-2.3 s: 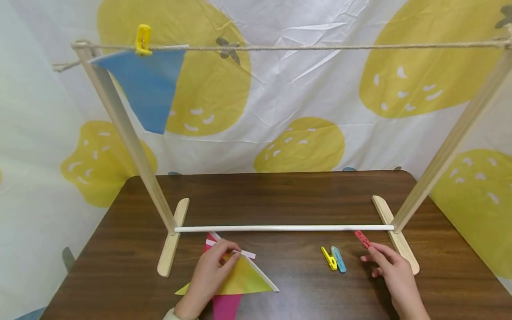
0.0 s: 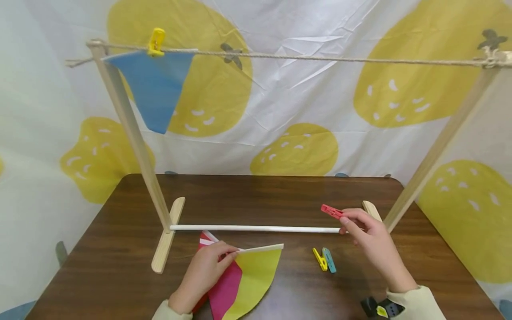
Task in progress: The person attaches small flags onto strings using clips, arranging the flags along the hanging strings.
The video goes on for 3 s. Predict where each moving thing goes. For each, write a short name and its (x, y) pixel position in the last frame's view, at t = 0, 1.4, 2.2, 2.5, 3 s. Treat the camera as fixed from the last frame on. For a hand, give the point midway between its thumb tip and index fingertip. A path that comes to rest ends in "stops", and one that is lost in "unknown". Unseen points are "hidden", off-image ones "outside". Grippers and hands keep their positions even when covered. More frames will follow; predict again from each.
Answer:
yellow triangular flag: (256, 274) (239, 225) (244, 179) (243, 165) (243, 146)
red clothespin: (333, 212) (336, 190) (334, 161) (328, 148) (313, 127)
left hand: (243, 248) (229, 207) (226, 165) (223, 151) (222, 127)
right hand: (340, 214) (341, 195) (340, 167) (335, 155) (322, 132)

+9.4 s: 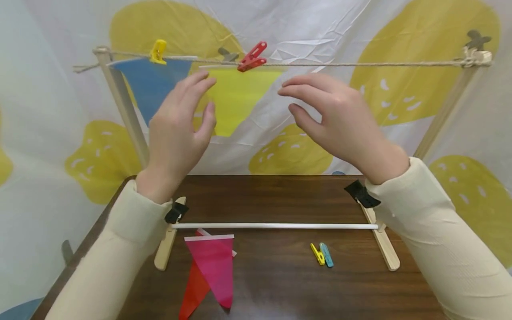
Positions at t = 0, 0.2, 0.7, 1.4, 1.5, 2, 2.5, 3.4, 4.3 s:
left hand: (218, 95) (216, 104) (217, 141) (223, 199) (222, 203) (218, 215) (222, 223) (218, 227) (215, 231)
right hand: (286, 104) (293, 115) (315, 156) (324, 200) (325, 205) (336, 207) (341, 221) (334, 235) (320, 247)

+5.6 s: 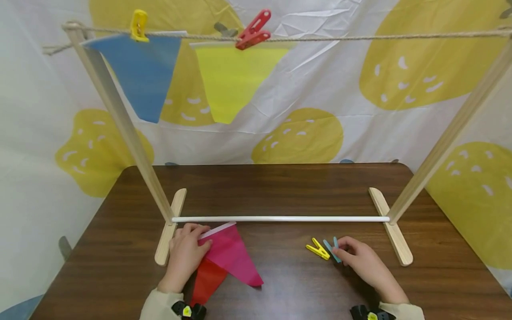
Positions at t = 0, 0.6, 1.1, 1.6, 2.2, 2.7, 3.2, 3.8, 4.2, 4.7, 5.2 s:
pink triangular flag: (231, 254) (230, 262) (229, 264) (230, 263) (229, 261) (224, 268) (229, 262) (228, 265) (230, 259) (238, 253) (239, 246)
light blue clothespin: (333, 250) (336, 251) (340, 253) (332, 254) (330, 254) (332, 252) (334, 245) (338, 241) (335, 239) (335, 238) (333, 242)
red triangular flag: (207, 280) (206, 282) (213, 290) (214, 291) (215, 289) (203, 287) (209, 286) (208, 282) (208, 283) (218, 280) (218, 280)
right hand: (331, 243) (335, 241) (335, 241) (335, 242) (335, 245) (337, 241) (340, 237) (344, 235) (341, 235) stops

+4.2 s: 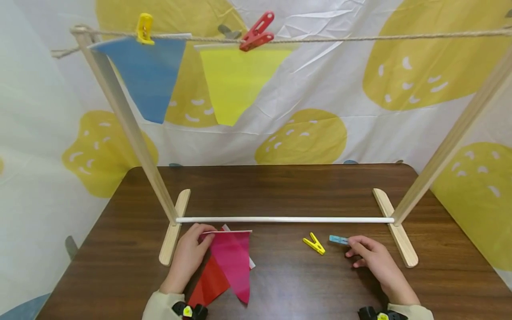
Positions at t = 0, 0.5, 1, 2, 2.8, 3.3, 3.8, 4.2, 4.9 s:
pink triangular flag: (234, 260) (241, 253) (243, 247) (247, 258) (241, 260) (245, 252) (246, 254) (253, 257) (269, 253)
light blue clothespin: (339, 240) (338, 239) (337, 243) (336, 247) (346, 238) (350, 233) (348, 232) (349, 226) (362, 214)
red triangular flag: (212, 282) (225, 281) stops
left hand: (221, 228) (223, 227) (221, 227) (227, 232) (223, 228) (224, 226) (226, 227) (228, 226) (241, 220)
right hand: (345, 236) (343, 238) (343, 239) (342, 238) (351, 235) (357, 232) (354, 231) (355, 227) (368, 215)

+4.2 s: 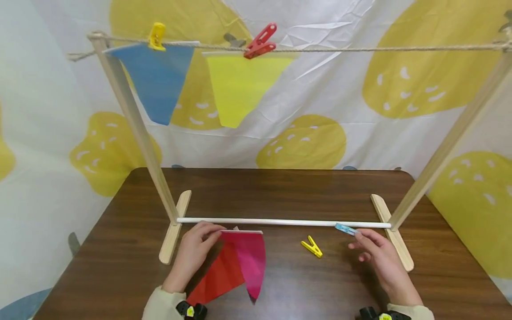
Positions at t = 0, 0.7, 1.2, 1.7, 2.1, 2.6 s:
pink triangular flag: (251, 257) (267, 253) (267, 243) (266, 224) (266, 205) (271, 194)
light blue clothespin: (346, 229) (359, 218) (365, 209) (374, 196) (379, 183) (391, 165)
left hand: (228, 226) (240, 220) (243, 210) (238, 197) (238, 179) (246, 167)
right hand: (352, 230) (365, 219) (370, 211) (379, 200) (386, 186) (397, 166)

